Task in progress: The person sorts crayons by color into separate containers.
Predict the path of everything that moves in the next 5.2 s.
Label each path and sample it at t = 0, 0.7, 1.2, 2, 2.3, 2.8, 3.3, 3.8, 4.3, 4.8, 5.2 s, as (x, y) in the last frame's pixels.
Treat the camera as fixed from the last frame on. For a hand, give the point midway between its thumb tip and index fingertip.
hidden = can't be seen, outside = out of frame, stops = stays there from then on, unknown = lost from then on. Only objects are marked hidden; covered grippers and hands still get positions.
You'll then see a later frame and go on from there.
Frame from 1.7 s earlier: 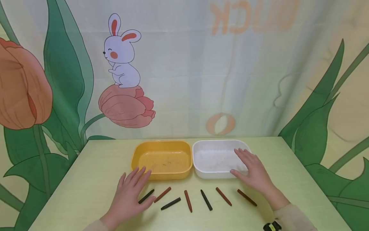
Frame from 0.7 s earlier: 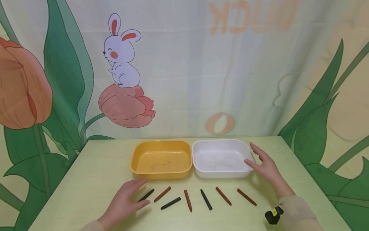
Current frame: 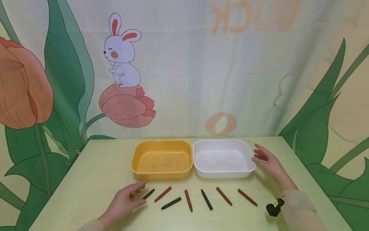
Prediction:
black crayon: (147, 195) (147, 195) (147, 196) (150, 189) (153, 187) (163, 183) (180, 174) (192, 169) (203, 162) (211, 154) (215, 148)
left hand: (150, 185) (151, 187) (152, 190) (153, 185) (155, 183) (164, 179) (179, 172) (190, 167) (200, 160) (206, 153) (209, 148)

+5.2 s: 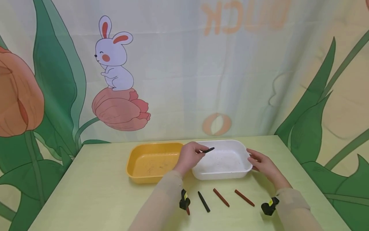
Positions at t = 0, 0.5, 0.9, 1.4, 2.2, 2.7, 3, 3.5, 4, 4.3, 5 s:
black crayon: (207, 151) (209, 149) (207, 167) stops
left hand: (204, 149) (207, 148) (206, 144) (207, 146) (198, 155) (186, 166) (180, 171) (174, 182) (174, 192) (174, 196) (172, 199)

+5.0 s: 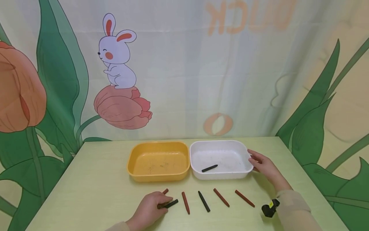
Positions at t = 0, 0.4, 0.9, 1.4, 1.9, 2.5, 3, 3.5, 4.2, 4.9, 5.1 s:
black crayon: (169, 205) (170, 205) (173, 202) (178, 196) (188, 182) (200, 171) (206, 161) (204, 155) (202, 149) (203, 146) (204, 145)
left hand: (172, 198) (172, 199) (175, 196) (179, 189) (188, 177) (198, 168) (203, 159) (202, 153) (199, 147) (201, 143) (202, 143)

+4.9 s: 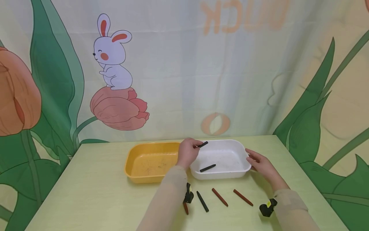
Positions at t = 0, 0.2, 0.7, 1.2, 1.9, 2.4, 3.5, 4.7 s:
black crayon: (201, 146) (202, 145) (202, 162) stops
left hand: (199, 143) (200, 142) (202, 145) (201, 150) (201, 156) (203, 164) (205, 187) (203, 195)

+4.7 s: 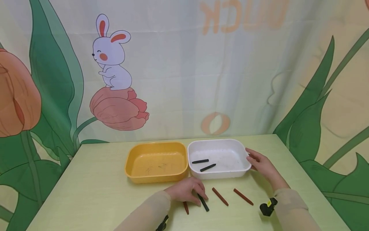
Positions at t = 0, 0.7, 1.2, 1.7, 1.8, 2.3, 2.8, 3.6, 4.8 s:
black crayon: (203, 201) (204, 203) (206, 198) (211, 193) (212, 192) (213, 188) (212, 181) (204, 165) (206, 154)
left hand: (203, 195) (204, 195) (206, 192) (210, 187) (211, 186) (212, 182) (211, 175) (203, 162) (205, 151)

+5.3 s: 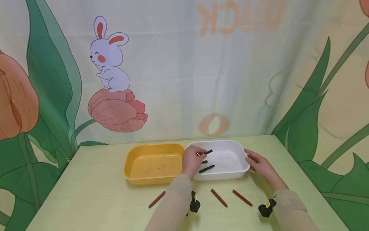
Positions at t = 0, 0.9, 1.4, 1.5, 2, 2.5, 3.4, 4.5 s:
black crayon: (205, 153) (204, 165) stops
left hand: (204, 151) (203, 150) (204, 151) (203, 151) (194, 150) (178, 147) (146, 150) (126, 152)

